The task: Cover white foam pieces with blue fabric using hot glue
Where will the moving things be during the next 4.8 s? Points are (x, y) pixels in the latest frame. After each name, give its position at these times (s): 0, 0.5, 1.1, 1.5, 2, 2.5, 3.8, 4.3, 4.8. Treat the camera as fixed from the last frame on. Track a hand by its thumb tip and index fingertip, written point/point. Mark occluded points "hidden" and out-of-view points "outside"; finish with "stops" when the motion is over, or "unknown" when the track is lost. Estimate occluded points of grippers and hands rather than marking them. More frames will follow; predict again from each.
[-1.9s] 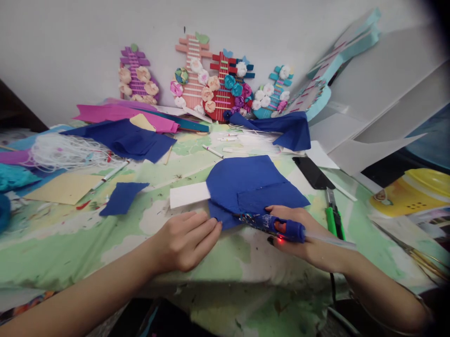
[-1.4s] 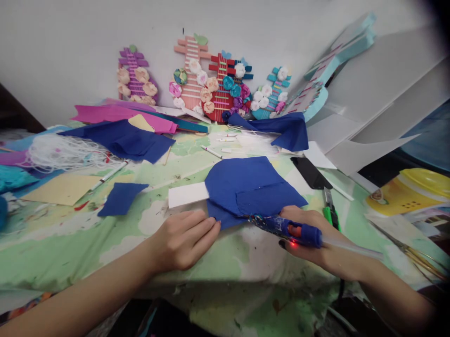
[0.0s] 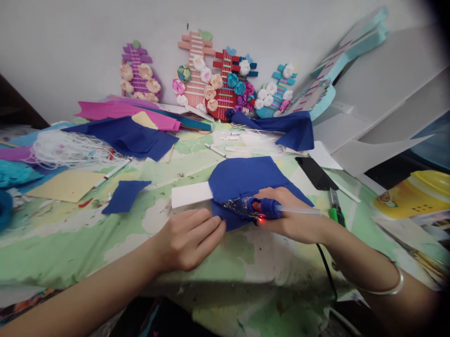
blue hot glue gun: (256, 208) (290, 226) (302, 228) (305, 219) (300, 209) (294, 217) (296, 217) (296, 218) (297, 213)
left hand: (217, 232)/(226, 228) (214, 229)/(226, 227) (216, 222)/(226, 221) (222, 210)/(230, 210) (229, 190)/(233, 191) (227, 191)/(229, 194) (242, 214)/(242, 218) (241, 212)/(242, 208) (232, 197)/(232, 179)
right hand: (259, 219)/(265, 221) (292, 240)/(299, 239) (303, 243)/(307, 242) (298, 233)/(301, 230) (280, 221)/(283, 213) (279, 223)/(281, 217) (282, 222)/(282, 217) (281, 222)/(284, 219) (282, 220)/(282, 213)

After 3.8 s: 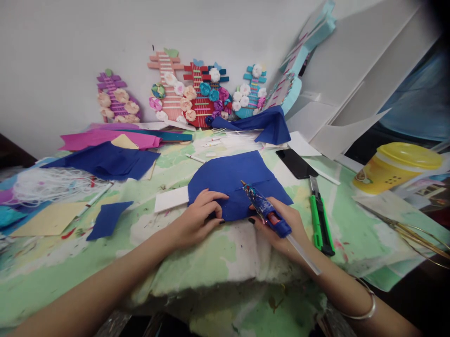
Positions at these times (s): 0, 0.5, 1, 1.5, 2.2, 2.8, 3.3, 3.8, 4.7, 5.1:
blue hot glue gun: (267, 211) (267, 212) (268, 207) (275, 204) (321, 212) (354, 218) stops
left hand: (219, 217)/(219, 221) (219, 215)/(219, 212) (204, 203)/(201, 186) (161, 274)/(159, 314) outside outside outside outside (221, 325)/(216, 318) (186, 208)/(192, 183)
right hand: (256, 218)/(256, 213) (255, 219)/(257, 215) (256, 216)/(256, 209) (262, 212)/(265, 203) unknown

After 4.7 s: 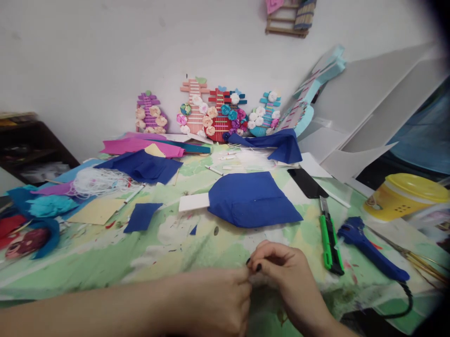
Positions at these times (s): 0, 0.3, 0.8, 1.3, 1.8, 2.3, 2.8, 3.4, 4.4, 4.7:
white foam piece wrapped in blue fabric: (246, 199) (246, 199) (243, 178) (242, 137) (248, 159) (243, 160) (243, 161) (236, 167) stops
left hand: (238, 320)/(233, 313) (208, 214)/(215, 193) (204, 185)/(207, 185) (224, 178)/(227, 182) (231, 182)/(235, 180) (225, 185)/(228, 175) (224, 188)/(222, 185) (225, 185)/(224, 177) (222, 183)/(224, 182) (221, 183)/(222, 183)
right hand: (254, 261)/(254, 267) (306, 242)/(299, 254) unknown

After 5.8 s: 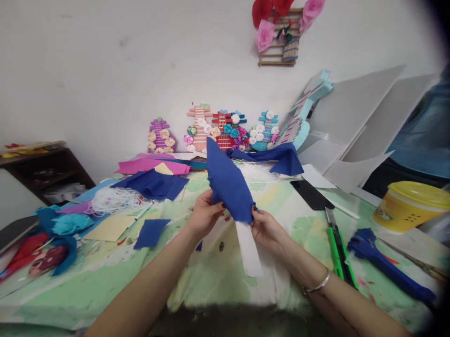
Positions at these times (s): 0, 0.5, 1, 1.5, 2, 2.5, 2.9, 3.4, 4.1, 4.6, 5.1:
white foam piece wrapped in blue fabric: (229, 185) (246, 202) (244, 218) (244, 217) (243, 217) (240, 218) (238, 220) (239, 220) (239, 218) stops
blue hot glue gun: (375, 256) (375, 256) (375, 256) (360, 240) (344, 223) (270, 232) (267, 237) (270, 240) (269, 237) (290, 235) (281, 234)
left hand: (228, 204)/(225, 197) (243, 214)/(240, 209) (242, 241)/(245, 245) (241, 243)/(246, 248) (236, 248)/(243, 252) (235, 258)/(245, 261) (231, 271)/(251, 273) (228, 266)/(244, 269) (230, 264)/(246, 268) (234, 258)/(244, 259) (233, 227)/(233, 233)
right hand: (248, 208)/(247, 207) (218, 244)/(220, 230) (378, 271)/(379, 251) unknown

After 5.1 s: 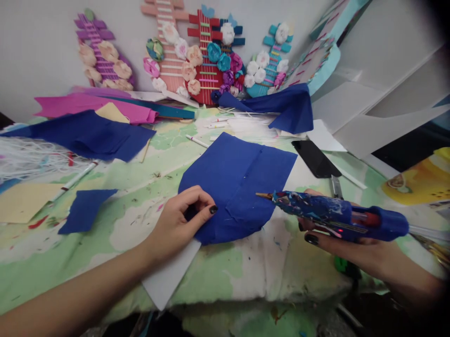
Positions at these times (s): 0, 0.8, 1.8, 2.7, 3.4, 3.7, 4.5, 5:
white foam piece wrapped in blue fabric: (229, 189) (228, 187) (228, 188) (229, 186) (227, 183) (229, 181) stops
blue hot glue gun: (286, 217) (266, 214) (262, 216) (259, 214) (256, 211) (256, 210) (306, 201) (301, 201)
left hand: (214, 206)/(214, 213) (222, 220)/(219, 228) (227, 226)/(217, 231) (221, 235)/(239, 232) (237, 266)/(244, 233) (241, 291)/(240, 230) (245, 232)/(244, 224) (243, 223)/(238, 226)

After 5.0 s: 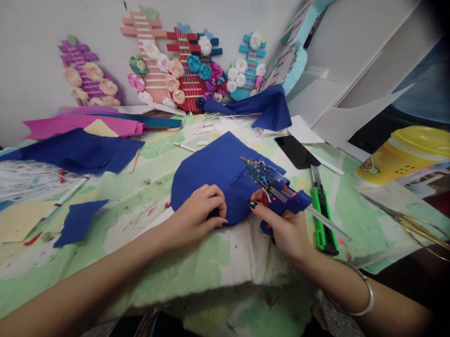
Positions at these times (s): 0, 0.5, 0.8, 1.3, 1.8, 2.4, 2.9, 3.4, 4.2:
white foam piece wrapped in blue fabric: (214, 179) (213, 178) (215, 179) (210, 186) (211, 186) (218, 181) (216, 180) (218, 181) (214, 168)
blue hot glue gun: (274, 189) (272, 188) (271, 189) (270, 190) (269, 192) hidden (411, 227) (374, 226) (374, 226)
left hand: (227, 216)/(223, 220) (221, 215)/(219, 217) (217, 206)/(218, 205) (205, 230)/(217, 219) (203, 220)/(211, 209) (204, 212)/(219, 201) (185, 218)/(213, 208) (166, 216)/(161, 174) (172, 201)/(161, 177)
right hand: (254, 201)/(256, 199) (255, 203)/(257, 200) (254, 202)/(257, 199) (255, 203)/(258, 199) (256, 204)/(258, 198) (335, 196)/(335, 191) (368, 229)/(363, 214) (358, 213)/(360, 198) (196, 213)/(179, 206)

